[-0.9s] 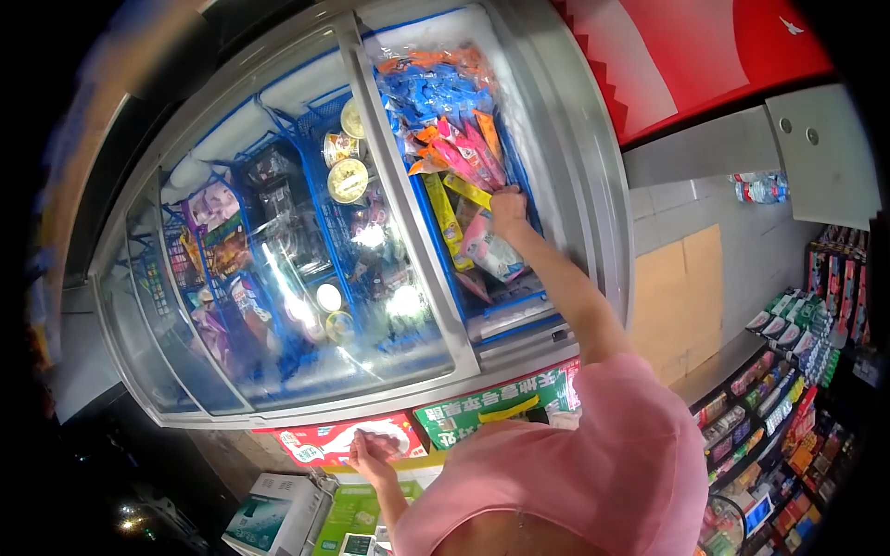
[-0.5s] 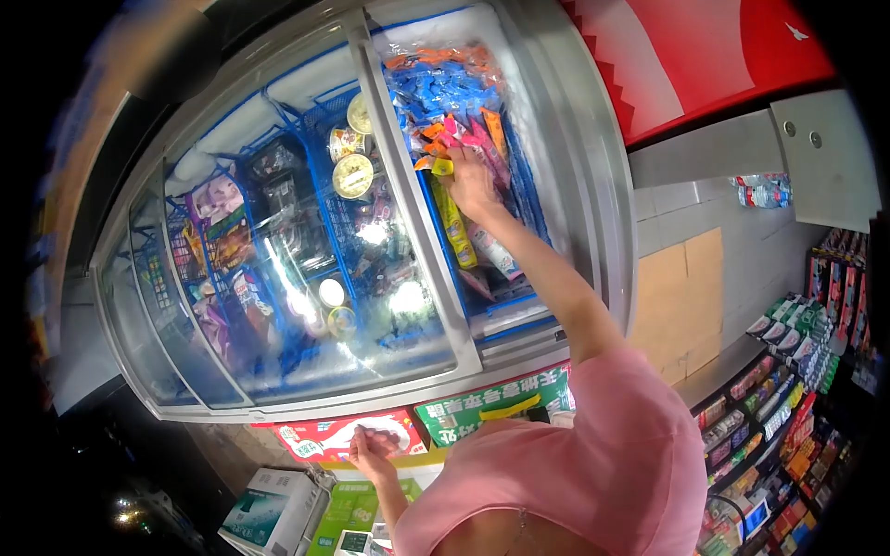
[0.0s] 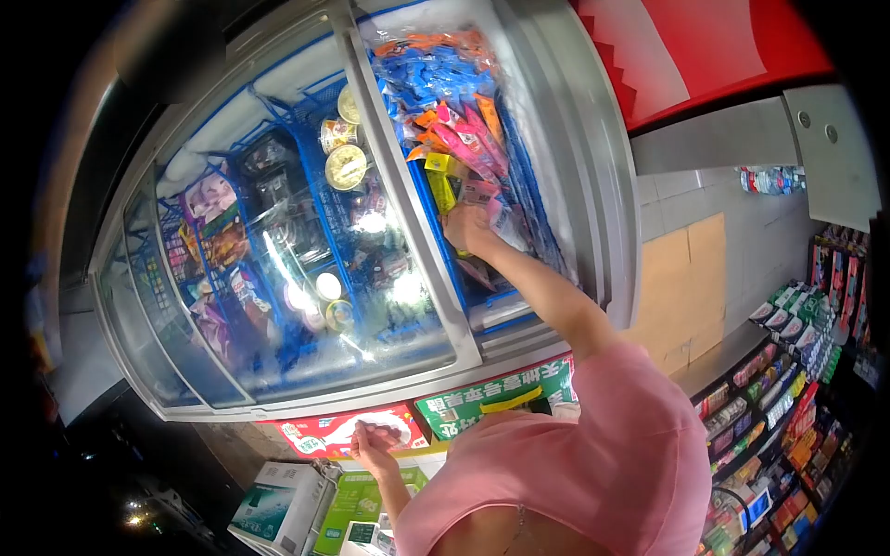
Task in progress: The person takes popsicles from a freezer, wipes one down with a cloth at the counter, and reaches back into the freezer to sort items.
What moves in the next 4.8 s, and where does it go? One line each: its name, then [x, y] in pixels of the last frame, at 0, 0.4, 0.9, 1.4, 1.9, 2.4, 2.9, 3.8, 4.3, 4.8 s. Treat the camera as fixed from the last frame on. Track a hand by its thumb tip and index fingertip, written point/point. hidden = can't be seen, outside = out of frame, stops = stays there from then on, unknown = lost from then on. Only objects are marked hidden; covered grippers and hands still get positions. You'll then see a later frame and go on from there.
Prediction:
yellow popsicle box: [441, 192] [441, 192] [441, 192] [441, 192] [428, 174] [416, 157] [426, 157] stops
yellow popsicle box: [455, 230] [451, 225] [429, 186] [441, 185] [441, 182] stops
right hand: [440, 219]/[456, 214] [439, 203]/[443, 209] [436, 172]/[435, 170] [442, 200]/[452, 164] [446, 176]/[422, 164] [445, 187]/[405, 158] [485, 221]/[475, 197] [462, 255]/[466, 233] [456, 207]/[461, 187] [468, 220]/[470, 197]

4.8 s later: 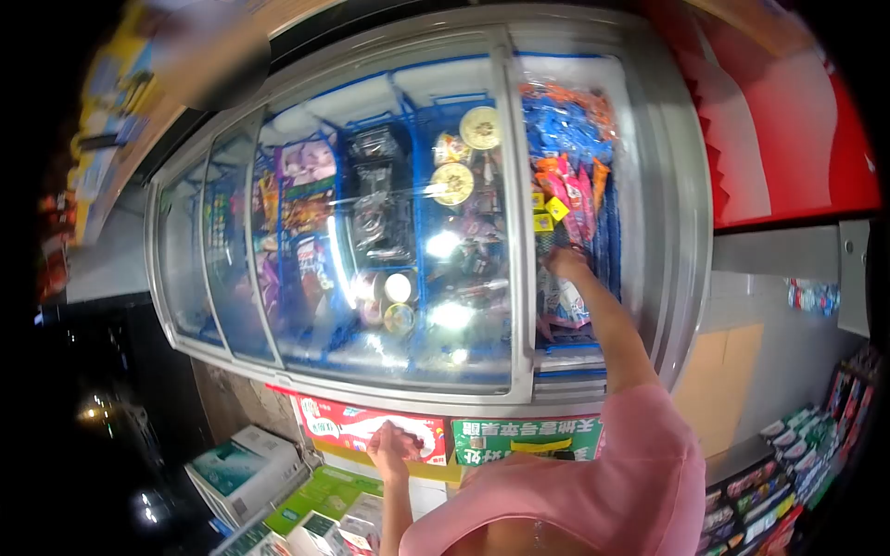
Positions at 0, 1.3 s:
right hand: [545, 270]/[552, 249] [496, 285]/[500, 242]

